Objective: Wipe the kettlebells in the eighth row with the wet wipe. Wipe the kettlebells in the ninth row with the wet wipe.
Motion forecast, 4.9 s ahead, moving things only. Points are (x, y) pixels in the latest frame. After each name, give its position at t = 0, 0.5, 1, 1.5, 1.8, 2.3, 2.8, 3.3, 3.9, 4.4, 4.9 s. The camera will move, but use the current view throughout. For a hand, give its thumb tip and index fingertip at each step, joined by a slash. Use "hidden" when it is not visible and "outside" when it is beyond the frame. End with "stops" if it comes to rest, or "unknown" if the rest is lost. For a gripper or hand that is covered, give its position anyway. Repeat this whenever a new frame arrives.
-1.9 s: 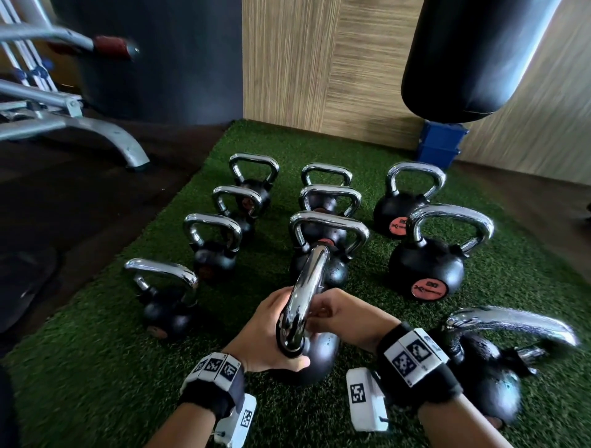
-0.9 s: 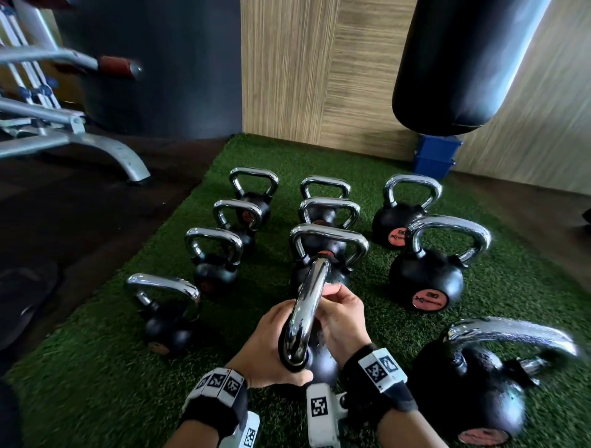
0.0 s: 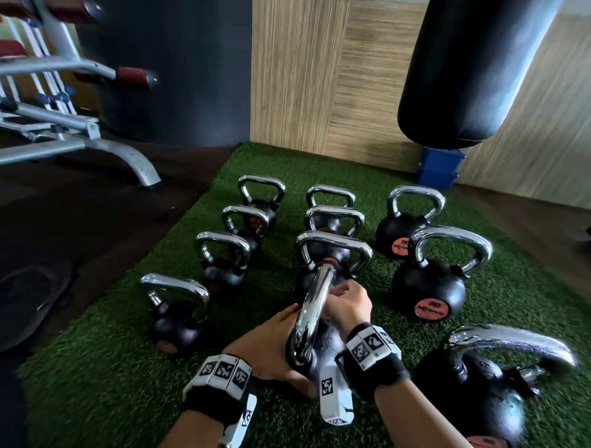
black kettlebell with chrome handle: (482, 388) (482, 388) (482, 388) (482, 388) (482, 388) (511, 383) (499, 384) (497, 386) (501, 393) (532, 403) (532, 403)
crumpled white wet wipe: (338, 288) (337, 279) (365, 308) (443, 320) (552, 347) (590, 356) (538, 332) (556, 341) (563, 370) (560, 404) (571, 353)
left hand: (317, 392)/(325, 311) (307, 344)/(333, 280) (285, 299)/(335, 282) (390, 325)/(413, 286) (453, 379)/(434, 323) (481, 383)/(456, 371) (459, 386)/(443, 364) (462, 382)/(447, 367) (473, 389)/(466, 373) (481, 382)/(487, 395) (561, 354)/(566, 340)
right hand: (322, 296)/(332, 294) (336, 284)/(322, 272) (365, 319)/(361, 314) (438, 328)/(430, 301) (546, 358)/(537, 333) outside/(574, 337) (534, 328)/(518, 318) (573, 343)/(549, 334) (561, 376)/(554, 362) (556, 406)/(552, 391) (565, 355)/outside

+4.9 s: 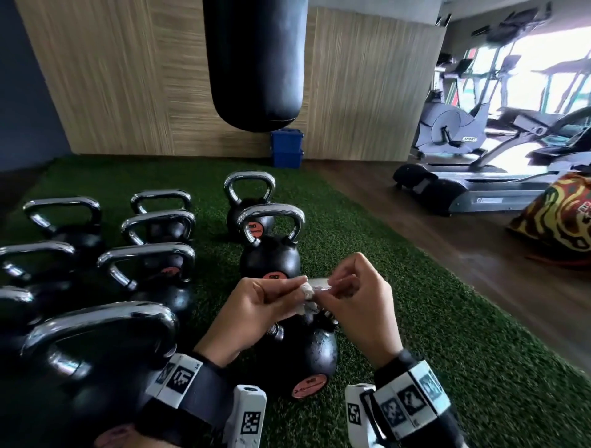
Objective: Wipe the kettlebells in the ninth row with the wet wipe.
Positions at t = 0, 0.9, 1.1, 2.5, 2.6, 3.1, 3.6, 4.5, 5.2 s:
crumpled white wet wipe: (312, 290) (300, 290) (265, 297) (286, 296) (292, 295) (293, 280) (299, 282) (309, 323) (297, 333)
left hand: (304, 294)/(310, 280) (302, 290)/(299, 281) (268, 295)/(262, 287) (284, 293)/(279, 292) (291, 288)/(287, 291) (290, 283)/(285, 275) (297, 285)/(296, 275) (304, 331)/(304, 323) (291, 336)/(293, 327)
right hand: (309, 293)/(334, 281) (317, 313)/(323, 311) (317, 312)/(323, 312) (345, 369)/(325, 354) (341, 362)/(323, 357) (312, 329)/(310, 315) (312, 328)/(311, 321) (313, 324)/(312, 316) (327, 311)/(321, 302)

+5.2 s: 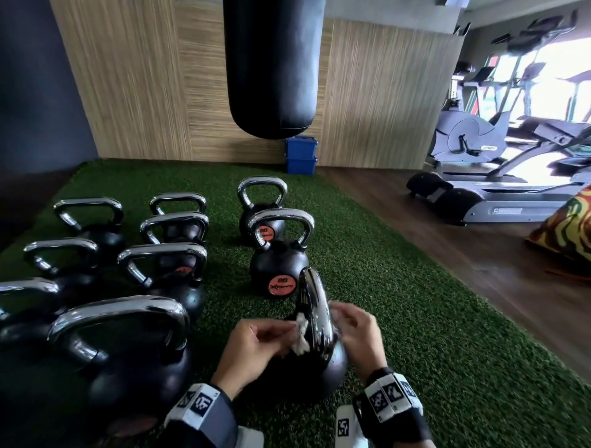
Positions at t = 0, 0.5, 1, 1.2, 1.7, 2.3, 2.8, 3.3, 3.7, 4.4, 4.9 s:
crumpled white wet wipe: (301, 334) (303, 282) (339, 285) (339, 297) (328, 294) (329, 277) (320, 283) (301, 325) (305, 345) (308, 333) (310, 325)
left hand: (295, 337)/(297, 328) (295, 288)/(298, 282) (328, 388)/(295, 301) (334, 361)/(302, 303) (307, 379)/(312, 312) (310, 378)/(312, 313) (310, 381)/(311, 307) (312, 380)/(313, 319) (309, 377)/(311, 316) (309, 378)/(311, 321) (310, 377)/(313, 315)
right hand: (332, 315)/(327, 306) (300, 297)/(304, 270) (335, 295)/(341, 278) (335, 305)/(340, 292) (325, 299)/(334, 293) (328, 286)/(334, 275) (324, 286)/(320, 278) (302, 337)/(306, 321) (298, 363)/(308, 349) (310, 346)/(294, 341) (305, 330)/(298, 317)

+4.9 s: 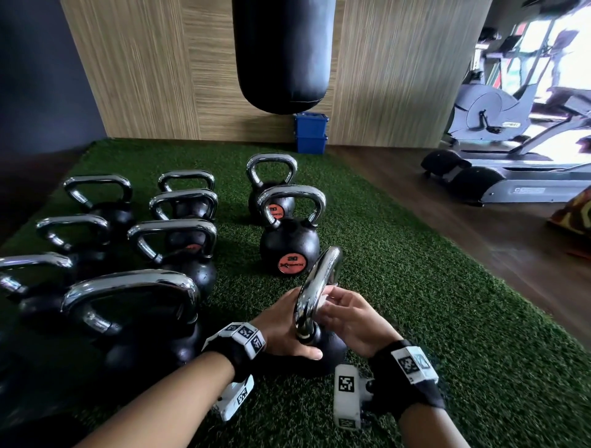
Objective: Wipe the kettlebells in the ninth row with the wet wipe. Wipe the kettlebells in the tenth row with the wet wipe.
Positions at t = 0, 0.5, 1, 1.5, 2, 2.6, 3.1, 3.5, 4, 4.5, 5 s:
crumpled white wet wipe: (322, 301) (338, 275) (339, 264) (339, 273) (348, 267) (362, 259) (359, 205) (332, 186) (312, 169) (294, 180) (307, 184)
left hand: (321, 353)/(325, 293) (320, 352)/(319, 297) (322, 355)/(315, 295) (309, 357)/(315, 282) (314, 306)/(328, 266) (315, 256)/(318, 246) (268, 235)/(262, 232) (267, 240)/(250, 228) (292, 222)/(274, 217) (291, 221)/(272, 228) (292, 222)/(273, 224)
right hand: (317, 306)/(309, 293) (320, 284)/(331, 278) (335, 272)/(338, 265) (333, 274)/(337, 277) (336, 263)/(327, 251) (361, 262)/(347, 253) (352, 209)/(346, 204) (327, 177)/(324, 180) (310, 173)/(304, 165) (291, 180)/(289, 184) (305, 185)/(303, 184)

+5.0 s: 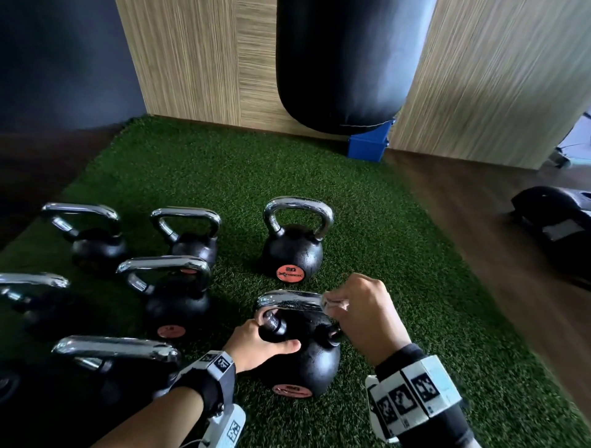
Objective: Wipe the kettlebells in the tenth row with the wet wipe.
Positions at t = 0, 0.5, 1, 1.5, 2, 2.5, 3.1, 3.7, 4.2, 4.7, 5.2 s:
crumpled white wet wipe: (332, 302) (357, 314) (359, 319) (339, 327) (311, 337) (300, 305) (282, 291) (253, 306) (259, 319) (279, 296) (294, 299)
left hand: (300, 345)/(279, 321) (299, 344)/(276, 319) (299, 344)/(274, 317) (300, 344)/(269, 334) (287, 310)/(298, 315) (294, 303)/(300, 290) (284, 294)/(289, 280) (245, 310)/(253, 293) (261, 329)/(263, 317) (281, 304)/(279, 301) (292, 305)/(289, 294)
right hand: (330, 304)/(326, 302) (355, 315)/(353, 309) (356, 330)/(356, 324) (344, 353)/(345, 344) (316, 348)/(315, 327) (300, 318)/(324, 289) (318, 345)/(331, 336) (319, 346)/(330, 333) (317, 345)/(329, 332) (337, 387)/(337, 380) (297, 343)/(312, 313)

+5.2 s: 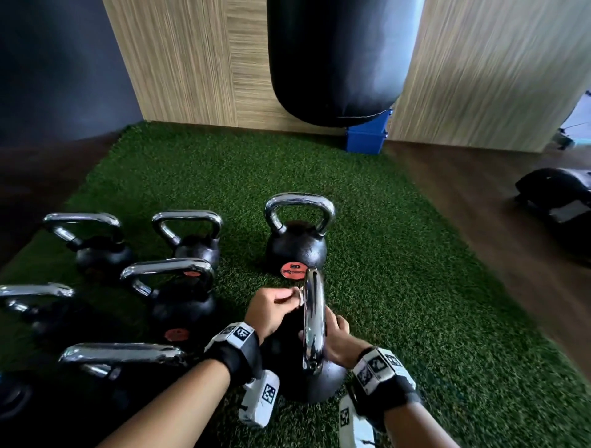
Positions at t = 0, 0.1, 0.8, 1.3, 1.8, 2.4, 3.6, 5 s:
crumpled white wet wipe: (300, 296) (300, 296) (307, 269) (307, 293) (302, 351) (298, 364) (356, 297) (332, 280)
left hand: (298, 301)/(295, 291) (296, 303)/(294, 294) (304, 272)/(305, 264) (304, 301)/(300, 294) (306, 361)/(300, 346) (298, 367)/(302, 358) (314, 399)/(298, 300) (306, 371)/(302, 304)
right hand: (305, 340)/(318, 309) (298, 340)/(318, 307) (299, 339)/(318, 306) (299, 340)/(318, 305) (304, 341)/(319, 307) (306, 343)/(320, 309) (355, 294)/(358, 284) (331, 287)/(331, 280)

